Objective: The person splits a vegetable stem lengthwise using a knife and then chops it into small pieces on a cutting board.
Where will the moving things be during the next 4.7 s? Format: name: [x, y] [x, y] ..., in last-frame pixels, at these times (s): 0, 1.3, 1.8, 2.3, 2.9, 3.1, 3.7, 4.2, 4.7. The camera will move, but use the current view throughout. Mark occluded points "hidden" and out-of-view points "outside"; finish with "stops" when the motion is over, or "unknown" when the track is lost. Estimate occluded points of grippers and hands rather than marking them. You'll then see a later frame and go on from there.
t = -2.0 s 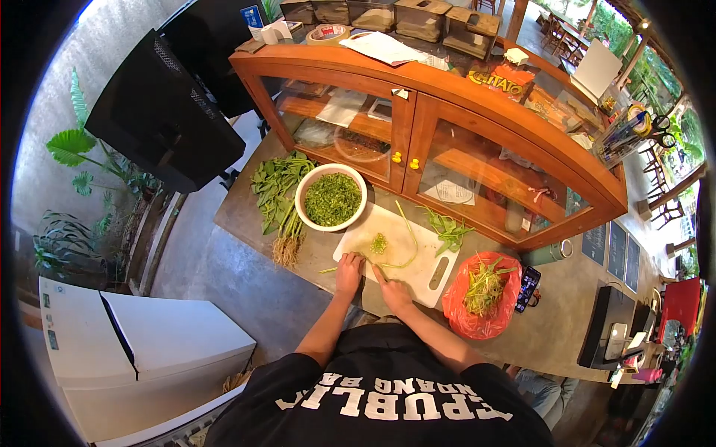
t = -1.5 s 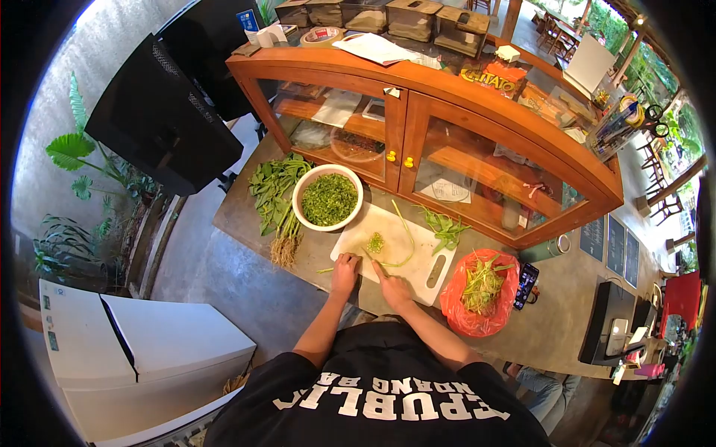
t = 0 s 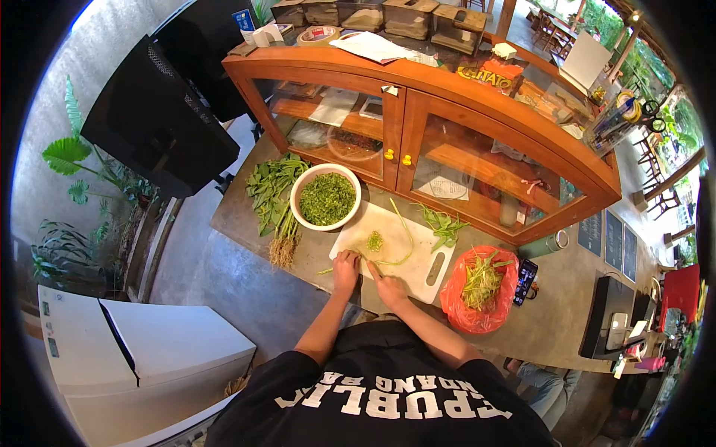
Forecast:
green vegetable stem: [332, 268] [343, 259] [343, 259] [343, 259] [343, 258] [343, 255] stops

